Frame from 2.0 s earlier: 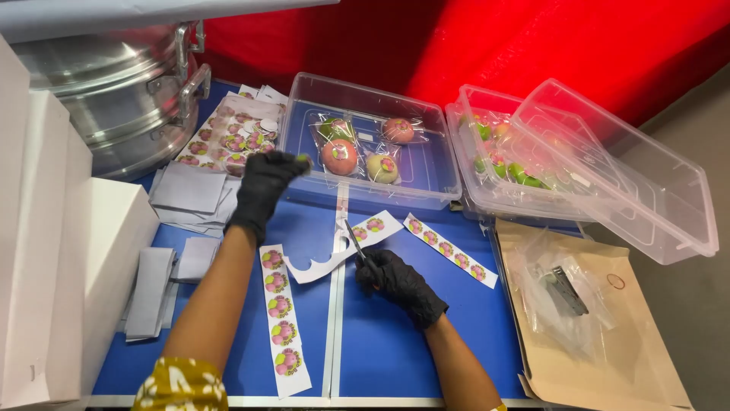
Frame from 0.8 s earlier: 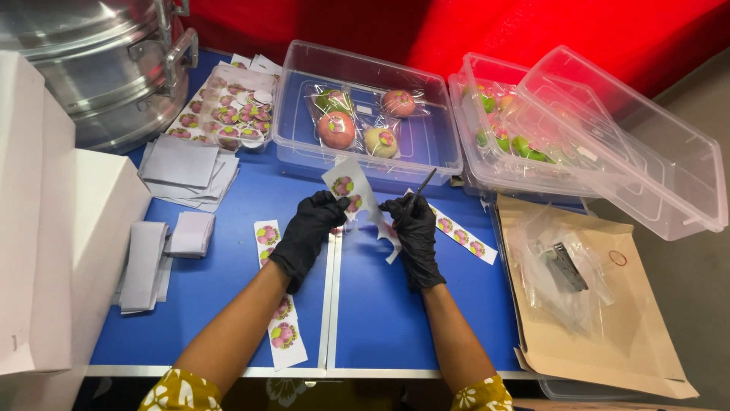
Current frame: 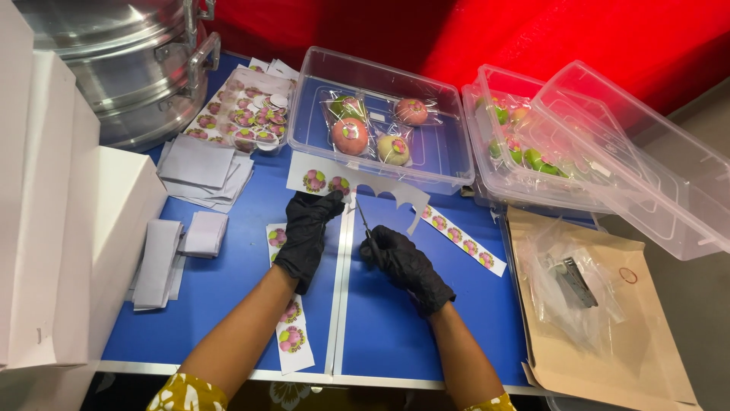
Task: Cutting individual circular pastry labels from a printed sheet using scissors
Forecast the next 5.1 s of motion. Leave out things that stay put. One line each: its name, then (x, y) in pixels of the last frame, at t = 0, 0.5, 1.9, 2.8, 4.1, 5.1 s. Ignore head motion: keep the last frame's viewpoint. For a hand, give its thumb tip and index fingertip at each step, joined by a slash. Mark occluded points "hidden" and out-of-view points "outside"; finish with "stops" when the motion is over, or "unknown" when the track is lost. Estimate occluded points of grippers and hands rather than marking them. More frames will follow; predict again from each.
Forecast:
scalloped printed label strip: (358, 183) (372, 194) (374, 193) (377, 195) (375, 196) (373, 205)
left hand: (345, 190)/(323, 175) (340, 192)/(344, 186) (348, 204)/(338, 184) (340, 237)/(355, 203) (344, 218)/(361, 201) (362, 204)/(348, 186)
right hand: (356, 239)/(367, 226) (353, 240)/(367, 222) (355, 249)/(364, 234) (364, 245)/(373, 224) (354, 252)/(358, 238) (365, 254)/(373, 229)

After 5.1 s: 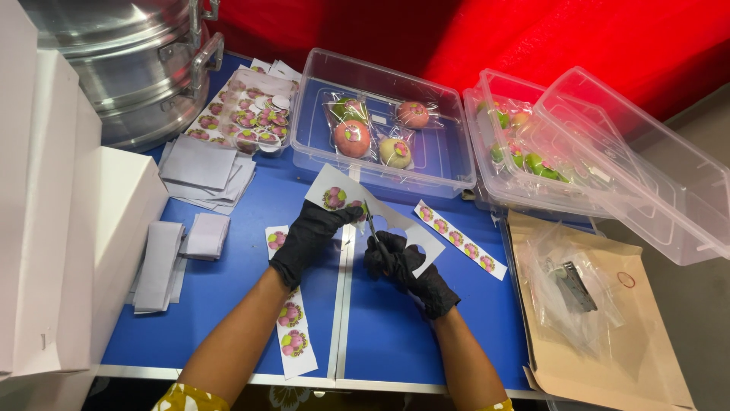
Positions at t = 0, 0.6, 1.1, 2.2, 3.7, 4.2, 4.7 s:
left hand: (363, 209)/(348, 190) (369, 209)/(355, 194) (375, 211)/(357, 204) (361, 211)/(348, 218) (355, 214)/(346, 215) (352, 224)/(348, 215) (360, 214)/(348, 212)
right hand: (364, 258)/(372, 233) (392, 281)/(396, 258) (392, 286)/(395, 264) (399, 283)/(399, 264) (404, 287)/(400, 271) stops

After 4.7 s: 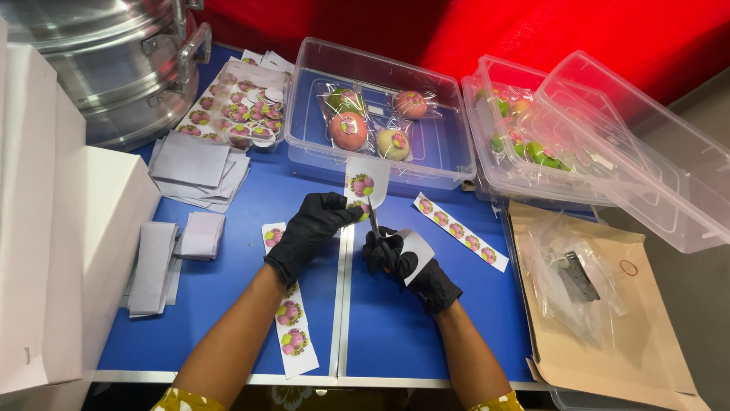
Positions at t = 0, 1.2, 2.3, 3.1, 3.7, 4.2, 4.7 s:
scissors: (376, 232) (380, 236) (380, 238) (384, 249) (376, 232) (470, 233) (377, 241)
scalloped printed label strip: (372, 205) (369, 208) (367, 215) (364, 225) (371, 200) (345, 203) (357, 214)
left hand: (358, 210)/(346, 208) (362, 207)/(359, 210) (351, 196)/(350, 200) (354, 206)/(352, 201) (363, 203)/(357, 199) (349, 193)/(341, 191) (353, 208)/(342, 208)
right hand: (410, 283)/(402, 268) (421, 285)/(407, 273) (429, 279)/(409, 270) (438, 279)/(415, 271) (446, 248)/(416, 242) (451, 243)/(417, 239) (376, 263)/(366, 247)

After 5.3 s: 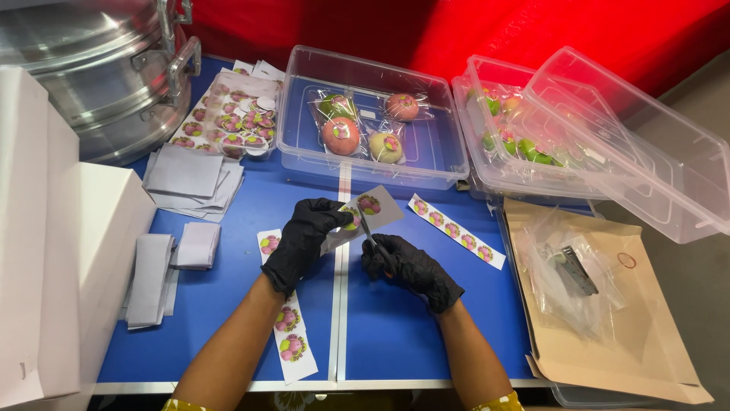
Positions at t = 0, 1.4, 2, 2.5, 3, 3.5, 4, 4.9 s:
left hand: (357, 216)/(349, 208) (362, 217)/(353, 214) (362, 209)/(349, 210) (360, 212)/(350, 213) (357, 209)/(344, 207) (361, 210)/(348, 207) (362, 201)/(348, 202) (360, 210)/(346, 207)
right hand: (368, 257)/(362, 248) (365, 265)/(361, 256) (358, 254)/(359, 247) (354, 255)/(370, 233) (362, 255)/(361, 250) (360, 249)/(372, 239) (359, 250)/(355, 251) (352, 252)/(368, 231)

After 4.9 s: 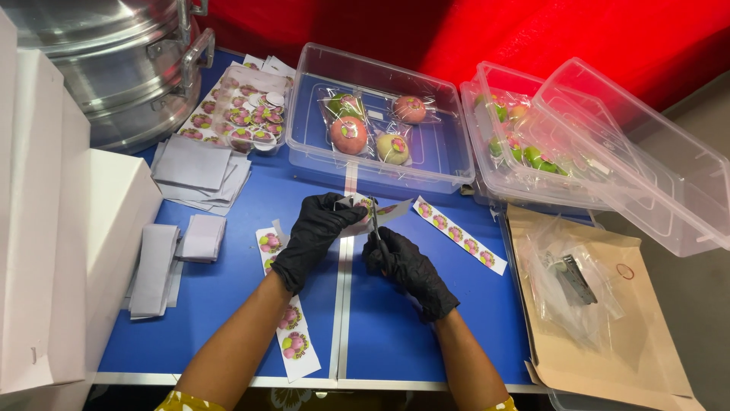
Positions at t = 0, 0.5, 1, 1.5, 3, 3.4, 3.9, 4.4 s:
scalloped printed label strip: (371, 216) (363, 213) (363, 214) (363, 218) (364, 229) (357, 233) (356, 237) (356, 239)
round pastry label: hidden hidden hidden hidden (355, 206) (355, 213) (353, 222) (353, 224)
left hand: (367, 209)/(353, 206) (362, 200)/(348, 204) (362, 202)/(349, 204) (360, 204)/(347, 207) (363, 208)/(353, 204) (365, 211)/(354, 208) (358, 222)/(347, 215) (358, 214)/(349, 213)
right hand: (359, 250)/(374, 230) (356, 251)/(365, 235) (358, 252)/(364, 238) (357, 254)/(367, 234) (354, 257)/(357, 243) (350, 253)/(361, 240) (355, 259)/(361, 250) (355, 269)/(359, 252)

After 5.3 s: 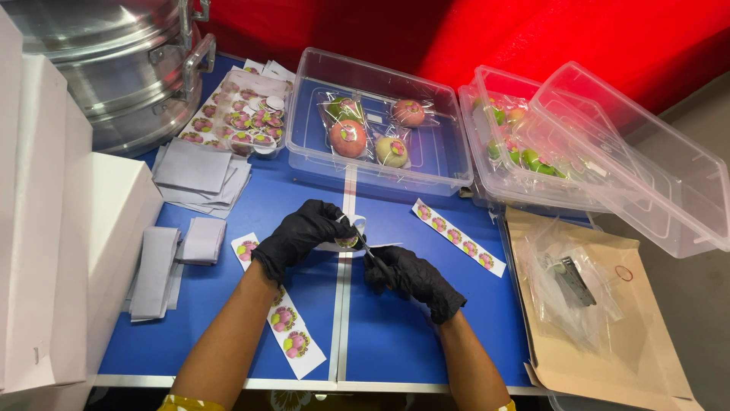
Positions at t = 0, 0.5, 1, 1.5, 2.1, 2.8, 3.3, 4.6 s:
scissors: (370, 252) (370, 245) (375, 238) (438, 215) (412, 213) (449, 220) (425, 244) (419, 224)
scalloped printed label strip: (351, 247) (344, 245) (309, 202) (385, 213) (336, 226) (377, 201) (367, 181) (357, 262)
round pastry label: (347, 233) (346, 228) (308, 154) (363, 219) (375, 266) (317, 183) hidden hidden
left hand: (352, 228)/(344, 224) (351, 225)/(344, 219) (317, 148)/(304, 145) (366, 216)/(364, 205) (391, 262)/(383, 252) (317, 180)/(319, 173) (339, 196)/(326, 179) (365, 253)/(363, 238)
right hand: (349, 272)/(364, 265) (362, 266)/(363, 264) (365, 261)/(364, 245) (400, 218)/(417, 205) (382, 225)/(386, 221) (419, 219)/(440, 211) (403, 221)/(418, 225) (374, 238)/(391, 222)

